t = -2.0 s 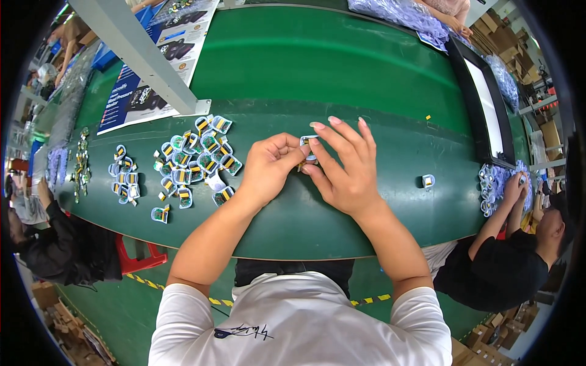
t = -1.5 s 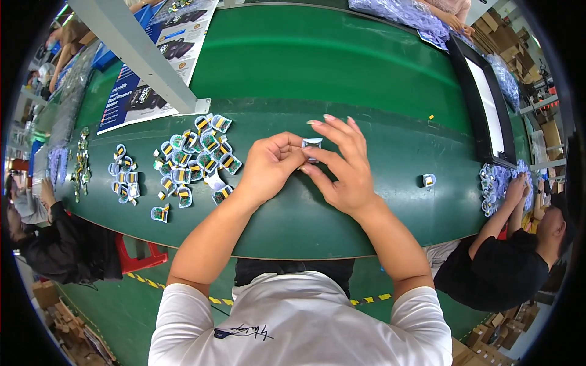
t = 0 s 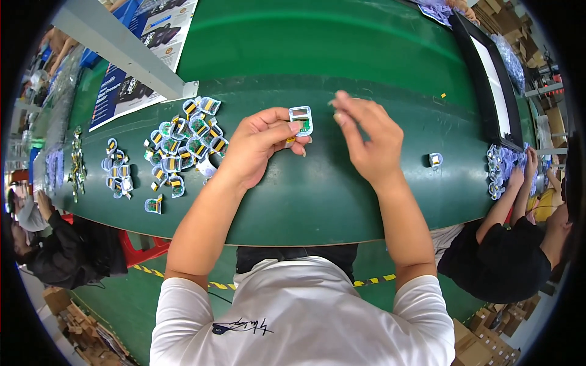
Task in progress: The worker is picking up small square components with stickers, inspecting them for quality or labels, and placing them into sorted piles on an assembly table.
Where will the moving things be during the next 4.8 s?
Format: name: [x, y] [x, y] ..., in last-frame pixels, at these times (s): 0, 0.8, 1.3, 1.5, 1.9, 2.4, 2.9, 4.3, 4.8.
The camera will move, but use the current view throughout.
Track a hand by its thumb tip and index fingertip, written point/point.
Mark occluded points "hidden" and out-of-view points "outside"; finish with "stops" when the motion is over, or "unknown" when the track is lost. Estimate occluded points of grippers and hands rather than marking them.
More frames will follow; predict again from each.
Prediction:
small white component with green circuit board: [300, 122] [303, 126] [317, 139] [318, 142] [317, 143] [317, 143] [316, 143] [301, 126] [303, 125]
left hand: [297, 125]/[302, 126] [299, 123]/[306, 124] [305, 136]/[313, 126] [304, 139]/[314, 131] [305, 142]/[311, 132] [304, 141]/[309, 136] [304, 144]/[307, 139] [295, 125]/[298, 121] [297, 124]/[301, 118]
right hand: [339, 121]/[334, 104] [313, 141]/[308, 118] [327, 131]/[327, 130] [326, 134]/[325, 133] [323, 136]/[322, 137] [325, 135]/[323, 135] [321, 138]/[320, 138] [301, 147]/[302, 139] [308, 138]/[310, 131]

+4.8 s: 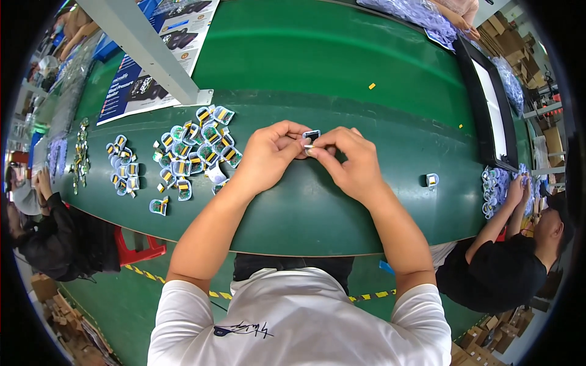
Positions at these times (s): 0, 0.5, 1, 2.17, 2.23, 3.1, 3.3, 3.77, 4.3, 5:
small white component with green circuit board: [310, 141] [314, 146] [316, 147] [309, 136] [310, 135] [327, 151] [334, 159] [388, 151] [404, 156] [425, 163]
small pile of white and yellow components: [123, 167] [123, 167] [123, 167] [123, 167] [123, 167] [123, 167] [123, 167] [123, 167] [123, 167] [169, 181]
left hand: [304, 140]/[309, 135] [308, 145]/[313, 136] [307, 145]/[314, 137] [301, 141]/[308, 126] [301, 140]/[307, 125] [312, 149]/[314, 118] [319, 155]/[322, 124] [301, 146]/[301, 112] [108, 144]/[106, 135] [172, 131]/[178, 120]
right hand: [314, 154]/[317, 147] [323, 144]/[324, 140] [322, 145]/[326, 142] [315, 152]/[313, 139] [314, 153]/[311, 138] [335, 145]/[326, 132] [347, 146]/[335, 136] [395, 152]/[399, 145] [409, 137]/[410, 123] [191, 148]/[204, 109]

